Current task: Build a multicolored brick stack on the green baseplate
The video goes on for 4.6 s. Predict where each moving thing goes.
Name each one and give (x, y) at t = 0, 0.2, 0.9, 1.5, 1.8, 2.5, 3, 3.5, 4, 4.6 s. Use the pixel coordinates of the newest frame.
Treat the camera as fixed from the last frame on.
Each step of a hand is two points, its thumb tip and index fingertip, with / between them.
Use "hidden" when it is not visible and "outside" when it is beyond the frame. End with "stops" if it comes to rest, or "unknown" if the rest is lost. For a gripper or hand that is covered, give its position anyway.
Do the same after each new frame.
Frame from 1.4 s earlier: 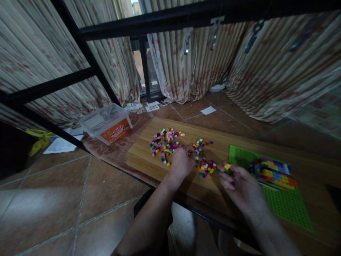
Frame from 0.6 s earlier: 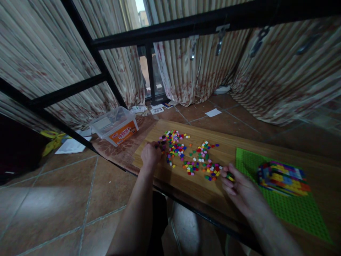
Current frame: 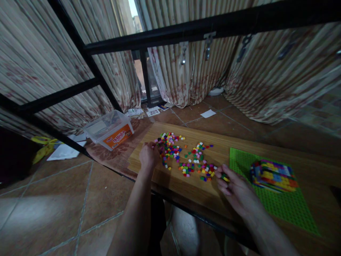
left hand: (155, 147)/(157, 146) (175, 149)/(175, 150) (220, 169)/(215, 168) (192, 158)/(196, 157) (202, 158)/(205, 156) (260, 179)/(255, 181) (259, 180)/(254, 182) (257, 184)/(255, 171) (270, 203)/(269, 178) (269, 205)/(266, 179)
right hand: (221, 167)/(218, 171) (219, 166)/(215, 171) (220, 168)/(220, 173) (239, 166)/(232, 164) (236, 168)/(234, 163) (261, 175)/(253, 174) (261, 177)/(252, 172) (285, 181)/(272, 173) (275, 178)/(267, 169) (276, 184)/(265, 174)

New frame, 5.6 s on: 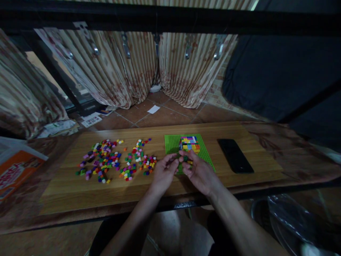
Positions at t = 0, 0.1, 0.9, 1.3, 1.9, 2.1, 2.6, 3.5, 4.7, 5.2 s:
small yellow brick: (190, 163) (189, 161) hidden hidden hidden hidden hidden (185, 162) (181, 154) (176, 157)
left hand: (181, 159)/(180, 156) (179, 158)/(179, 155) (181, 159)/(180, 157) (181, 160)/(180, 158) (181, 161)/(181, 159) (181, 161)/(181, 159) (182, 162)/(182, 160) (177, 158)/(180, 163) (169, 155)/(175, 156) (174, 158)/(175, 158)
right hand: (189, 150)/(183, 153) (188, 154)/(183, 152) (201, 148)/(197, 147) (201, 147)/(198, 147) (191, 150)/(190, 148) (191, 149)/(190, 147) (190, 147)/(191, 142) (182, 154)/(180, 154) (180, 156)/(177, 150) (178, 157)/(176, 156)

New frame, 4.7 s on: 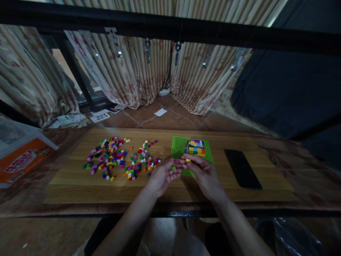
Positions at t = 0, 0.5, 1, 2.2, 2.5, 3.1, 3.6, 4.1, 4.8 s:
small yellow brick: (188, 160) (183, 163) (182, 165) (199, 152) hidden hidden hidden hidden hidden
small lime green brick: (173, 169) hidden hidden hidden hidden (177, 167) (178, 169) (186, 166) (202, 152)
left hand: (175, 160)/(181, 161) (181, 163)/(180, 164) (184, 166)/(182, 169) (183, 166)/(182, 167) (184, 167)/(182, 168) (169, 153)/(181, 158) (172, 154)/(184, 157) stops
right hand: (186, 162)/(184, 156) (185, 163)/(182, 161) (184, 166)/(181, 167) (202, 152)/(200, 154) (201, 152)/(198, 153) (184, 167)/(181, 164) (180, 169)/(178, 171) (189, 165)/(185, 167) (204, 152)/(201, 153)

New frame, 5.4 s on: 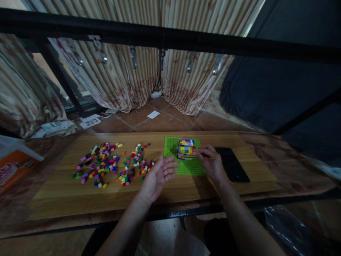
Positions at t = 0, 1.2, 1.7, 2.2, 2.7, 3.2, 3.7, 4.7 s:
small heap of colorful bricks: (135, 166) (135, 166) (125, 167) (130, 169) (124, 172) stops
small yellow brick: hidden hidden hidden hidden hidden hidden (123, 148) (178, 142)
left hand: (162, 157)/(174, 159) (101, 154)/(104, 155) (63, 163)/(70, 161) (57, 165)/(62, 162) (64, 163)/(69, 161) (70, 161)/(75, 158) (104, 155)/(112, 155) (156, 155)/(158, 156)
right hand: (195, 152)/(194, 151) (141, 178)/(145, 157) (118, 171)/(129, 157) (130, 147)/(134, 145) (126, 155)/(124, 153) (119, 156)/(120, 157) (120, 147)/(120, 145) (179, 143)/(178, 143)

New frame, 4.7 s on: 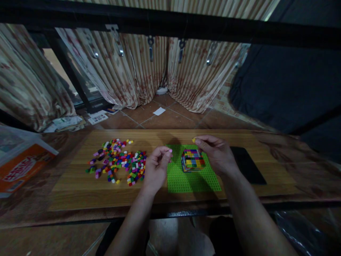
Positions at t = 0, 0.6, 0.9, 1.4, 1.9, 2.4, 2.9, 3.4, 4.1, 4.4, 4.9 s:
small yellow brick: (194, 140) (191, 148) (189, 150) (189, 149) (189, 150) hidden hidden hidden hidden hidden hidden
small pink brick: (170, 151) (167, 151) (168, 152) (169, 152) (170, 155) (176, 154) (179, 154) (190, 146) (187, 151) (187, 151) hidden
left hand: (171, 153)/(173, 154) (170, 152)/(169, 153) (171, 153)/(170, 154) (171, 154)/(170, 155) (173, 155)/(172, 157) (177, 157)/(177, 156) (182, 158)/(180, 157) (176, 155)/(174, 154) stops
right hand: (195, 141)/(194, 141) (192, 148)/(191, 148) (190, 149)/(189, 149) (191, 150)/(189, 152) (190, 149)/(188, 152) (196, 146)/(194, 146) (180, 155)/(180, 156) (191, 147)/(191, 146) (189, 149)/(188, 151) (188, 149)/(187, 151) (189, 152)/(187, 150)

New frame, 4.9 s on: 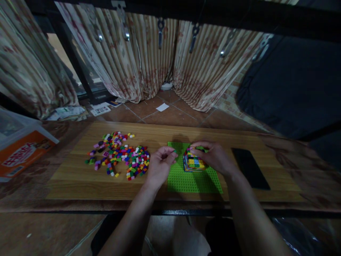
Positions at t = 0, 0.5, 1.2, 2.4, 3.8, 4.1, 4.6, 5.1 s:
small green brick: hidden (179, 152) (190, 148) (188, 149) hidden hidden hidden hidden
small yellow brick: hidden hidden hidden hidden (147, 165) (147, 162) (198, 147) (196, 148)
left hand: (178, 153)/(176, 152) (181, 154)/(180, 152) (179, 154)/(178, 152) (179, 157)/(182, 154) (116, 145)/(117, 142) (122, 144)/(123, 142) (155, 147)/(154, 146) (165, 148)/(162, 147)
right hand: (191, 150)/(190, 148) (182, 152)/(180, 151) (193, 145)/(191, 147) (190, 148)/(188, 150) (149, 166)/(144, 165) (149, 163)/(145, 164) (200, 147)/(199, 147) (198, 148)/(196, 150)

